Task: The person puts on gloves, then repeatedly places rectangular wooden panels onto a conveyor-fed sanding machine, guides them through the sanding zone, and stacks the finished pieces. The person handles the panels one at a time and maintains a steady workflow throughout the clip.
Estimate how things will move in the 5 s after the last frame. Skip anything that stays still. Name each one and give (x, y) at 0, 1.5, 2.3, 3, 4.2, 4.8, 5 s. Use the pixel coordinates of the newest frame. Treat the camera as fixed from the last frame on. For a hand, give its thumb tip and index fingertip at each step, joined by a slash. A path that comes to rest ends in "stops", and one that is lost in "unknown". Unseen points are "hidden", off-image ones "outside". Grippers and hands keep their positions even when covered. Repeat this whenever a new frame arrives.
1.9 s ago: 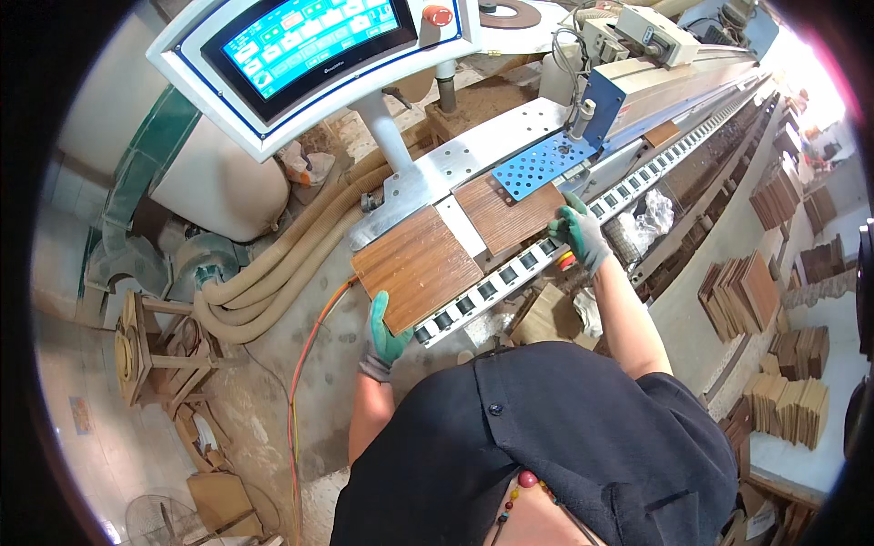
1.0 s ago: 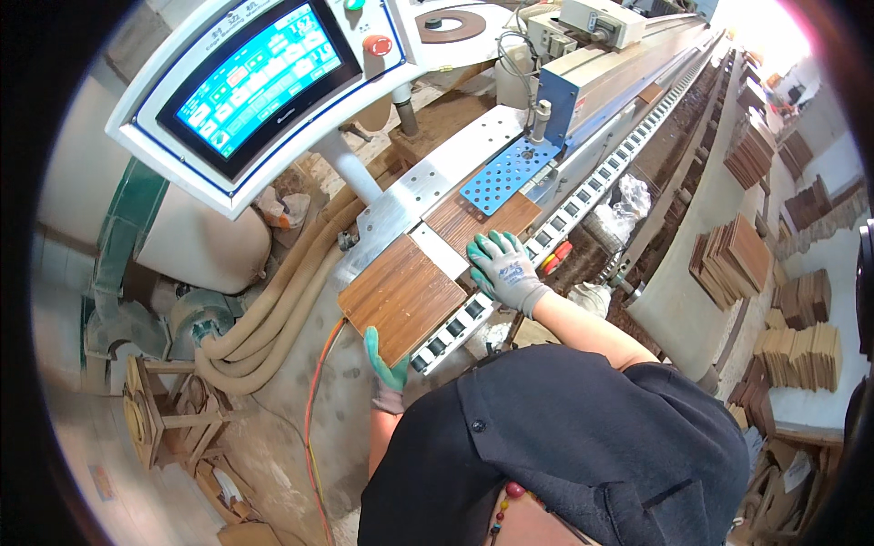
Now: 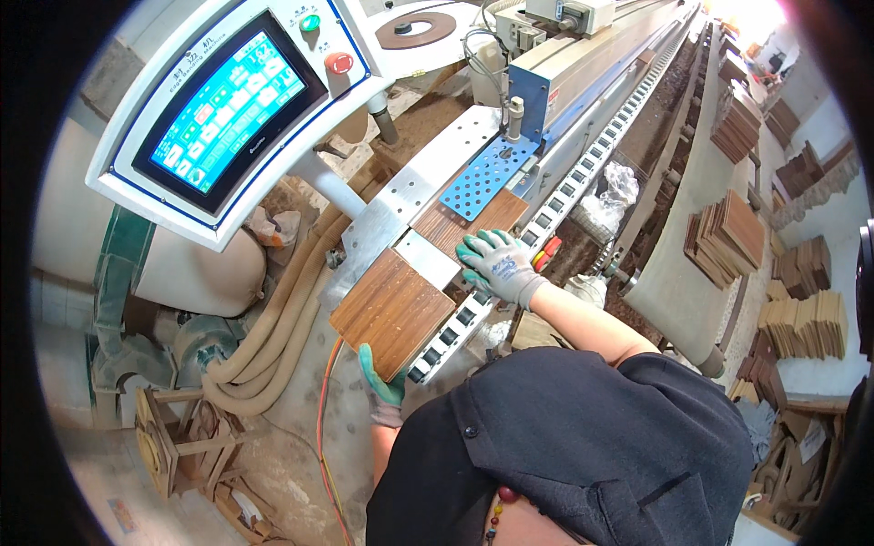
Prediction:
brown wooden panel: (468, 222) (633, 78) (633, 78) (633, 78) hidden hidden hidden
brown wooden panel: (391, 311) (454, 250) (449, 237) (476, 226) (494, 204) (545, 158) (545, 158)
left hand: (394, 360)/(367, 340) (407, 359)/(369, 339) (385, 357)/(357, 337) (390, 358)/(359, 342) (363, 349)/(371, 334) (373, 362)/(374, 339) (400, 349)/(373, 332)
right hand: (469, 271)/(463, 251) (519, 223)/(512, 217) (462, 281)/(458, 256) (457, 286)/(454, 260) (484, 249)/(481, 225) (505, 213)/(504, 196) (448, 295)/(443, 284)

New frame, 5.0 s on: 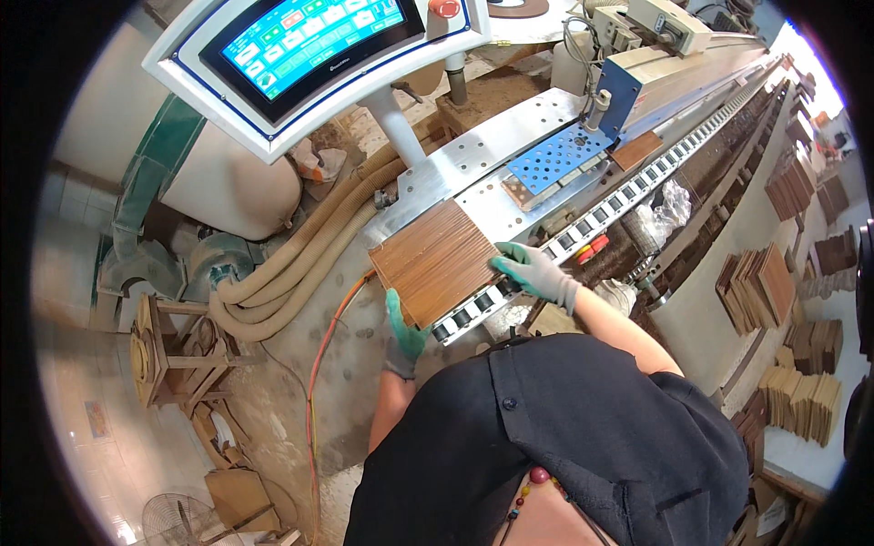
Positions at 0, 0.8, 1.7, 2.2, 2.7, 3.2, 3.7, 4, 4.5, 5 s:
brown wooden panel: (436, 261) (516, 206) (556, 194) (566, 194) (571, 193) (579, 184) (621, 163) (684, 137) stops
brown wooden panel: hidden (431, 260) (433, 259) (435, 258) (434, 259) (431, 259) (428, 261) (433, 261) (472, 240) (517, 207)
brown wooden panel: hidden hidden hidden hidden hidden hidden hidden hidden (412, 272) (430, 260)
left hand: (429, 304)/(406, 280) (432, 313)/(398, 287) (430, 315)/(398, 288) (429, 316)/(396, 288) (424, 316)/(396, 291) (409, 306)/(398, 286) (393, 301)/(399, 294) (424, 308)/(403, 289) stops
right hand: (493, 261)/(488, 250) (566, 208)/(569, 188) (504, 255)/(503, 231) (503, 254)/(503, 233) (503, 254)/(503, 232) (511, 248)/(512, 224) (577, 198)/(581, 177) (556, 199)/(560, 184) (529, 234)/(522, 221) (569, 206)/(569, 191)

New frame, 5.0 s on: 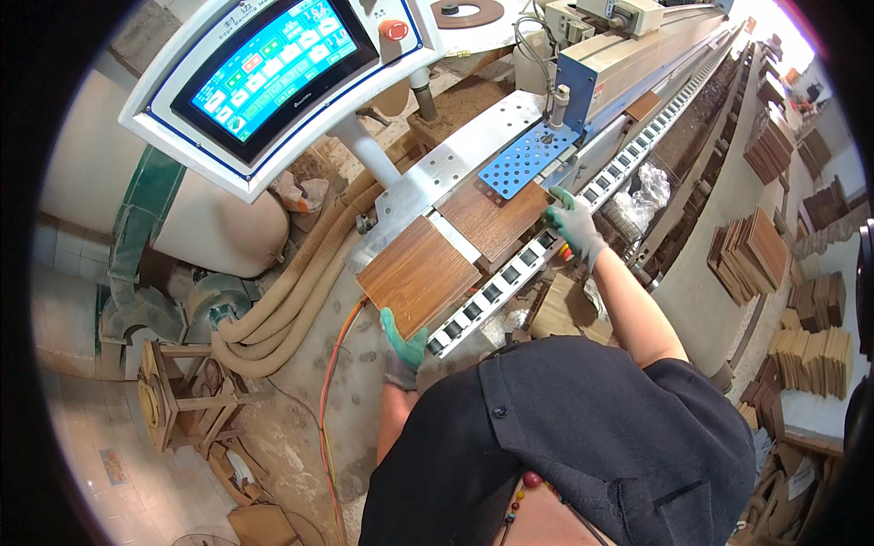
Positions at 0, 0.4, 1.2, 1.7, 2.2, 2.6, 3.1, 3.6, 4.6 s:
brown wooden panel: (493, 214) (493, 211) (494, 212) (495, 211) (521, 194) (568, 166) (601, 141) stops
brown wooden panel: (418, 277) (419, 275) (419, 275) (422, 269) (422, 270) (423, 267) (409, 268) (485, 230) (498, 202)
right hand: (546, 205)/(544, 190) (489, 264)/(483, 241) (492, 267)/(483, 242) (490, 265)/(483, 244) (512, 240)/(505, 222) (553, 202)/(545, 181) (477, 269)/(472, 245) (544, 214)/(537, 206) (492, 260)/(489, 243)

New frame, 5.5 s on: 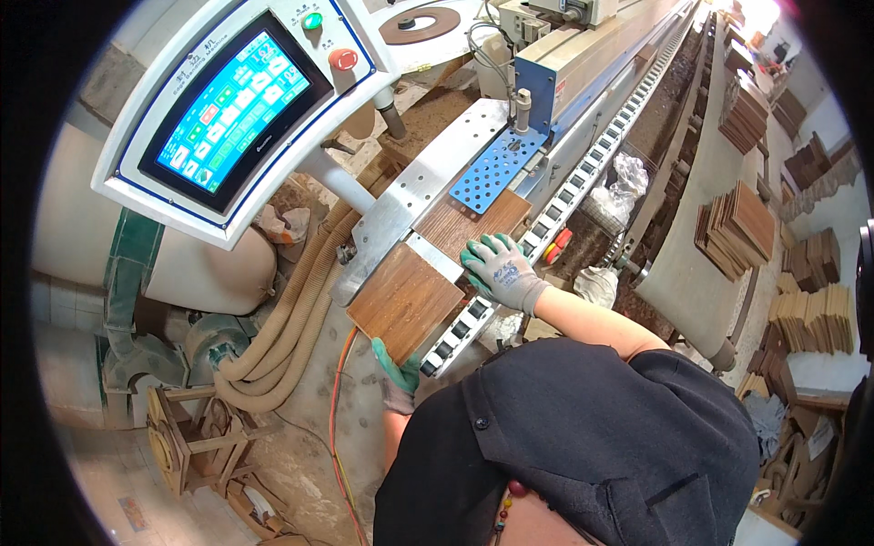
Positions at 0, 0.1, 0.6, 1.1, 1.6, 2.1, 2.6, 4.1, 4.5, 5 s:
brown wooden panel: (471, 228) (472, 227) (494, 203) (547, 160) (566, 131) (566, 131) (566, 131) hidden hidden hidden
brown wooden panel: (404, 300) (404, 300) (405, 298) (404, 299) (377, 317) (451, 250) (449, 237) (519, 210) (493, 212) (532, 176)
left hand: (409, 351)/(381, 331) (410, 349)/(381, 330) (378, 341)/(390, 327) (375, 340)/(391, 330) (417, 348)/(396, 331) (420, 351)/(388, 331) (408, 343)/(387, 329) (407, 352)/(374, 335) (412, 351)/(382, 333) (380, 340)/(390, 324)
right hand: (474, 277)/(468, 258) (474, 276)/(468, 259) (489, 252)/(486, 234) (539, 195)/(530, 175) (455, 295)/(449, 265) (521, 216)/(515, 207) (475, 275)/(473, 248) (469, 278)/(466, 256) (473, 276)/(468, 252) (515, 217)/(512, 195)

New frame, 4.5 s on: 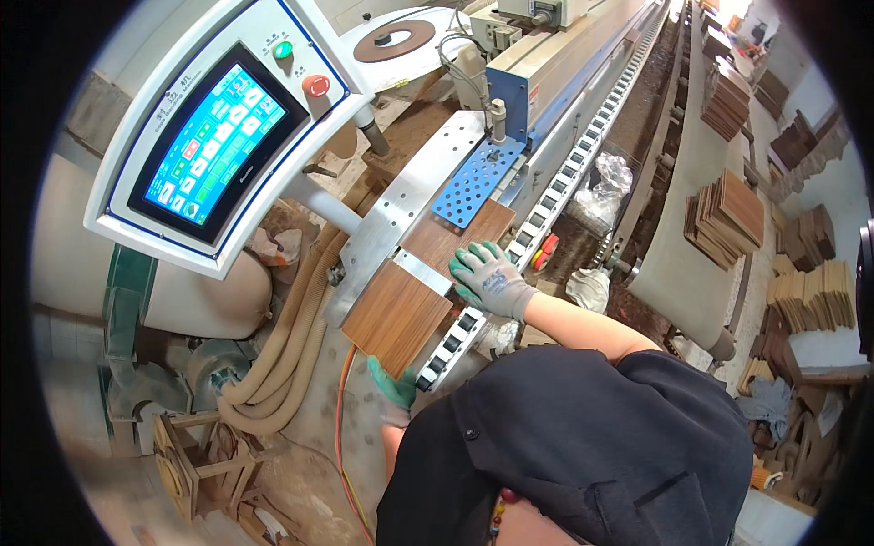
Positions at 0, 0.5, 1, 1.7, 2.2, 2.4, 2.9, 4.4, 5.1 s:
brown wooden panel: (455, 238) (499, 193) (555, 119) (555, 119) (555, 119) (555, 119) hidden hidden hidden
brown wooden panel: (396, 318) (395, 316) (397, 317) (446, 254) (456, 239) (456, 238) (455, 237) (476, 216) (538, 156)
left hand: (408, 366)/(378, 351) (376, 358)/(385, 341) (374, 357)/(388, 346) (409, 363)/(410, 352) (383, 357)/(400, 346) (382, 356)/(405, 346) (396, 366)/(400, 345) (368, 368)/(387, 357) (491, 294)/(472, 270)
right hand: (462, 289)/(456, 266) (500, 227)/(495, 205) (486, 251)/(487, 238) (476, 269)/(465, 247) (466, 287)/(462, 266) (466, 285)/(461, 266) (469, 284)/(462, 263) (471, 270)/(465, 254) (539, 206)/(540, 181)

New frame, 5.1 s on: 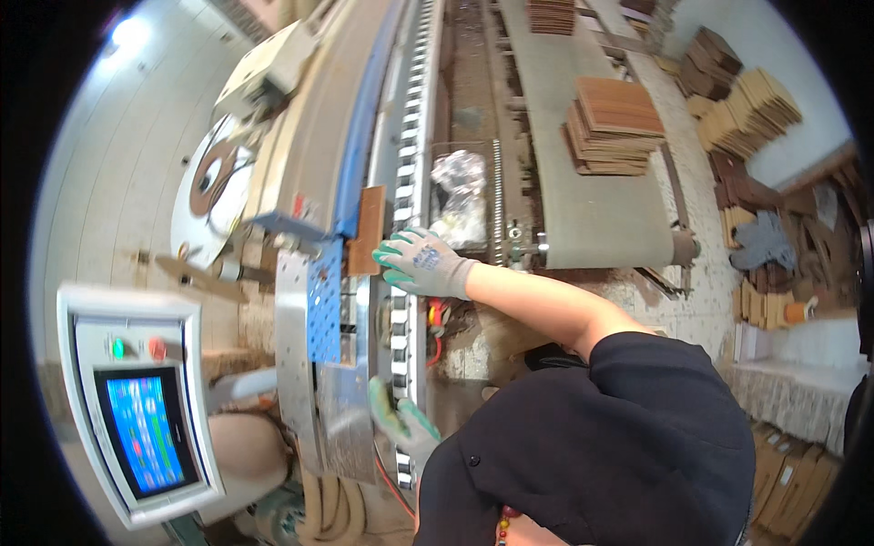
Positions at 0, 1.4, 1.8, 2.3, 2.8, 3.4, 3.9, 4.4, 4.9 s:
brown wooden panel: (366, 231) (454, 30) (454, 30) (454, 30) hidden hidden hidden hidden hidden
stack of brown wooden panels: (617, 115) (611, 138) (617, 146) (580, 216) (382, 431) (359, 476) (364, 463) (365, 441) (356, 456)
brown wooden panel: hidden hidden hidden hidden hidden hidden (396, 371) (352, 343) (366, 291)
left hand: (399, 401)/(374, 387) (586, 127)/(592, 139) (594, 147)/(599, 156) (543, 240)/(529, 219) (364, 472)/(371, 437) (357, 501)/(357, 475) (385, 488)/(366, 479) (379, 480)/(368, 468) (383, 489)/(356, 484)
right hand: (397, 278)/(385, 252) (648, 159)/(643, 155) (660, 168)/(652, 161) (640, 235)/(640, 190) (418, 393)/(399, 354) (376, 444)/(376, 423) (421, 334)/(411, 329) (388, 334)/(366, 317) (386, 332)/(370, 314)

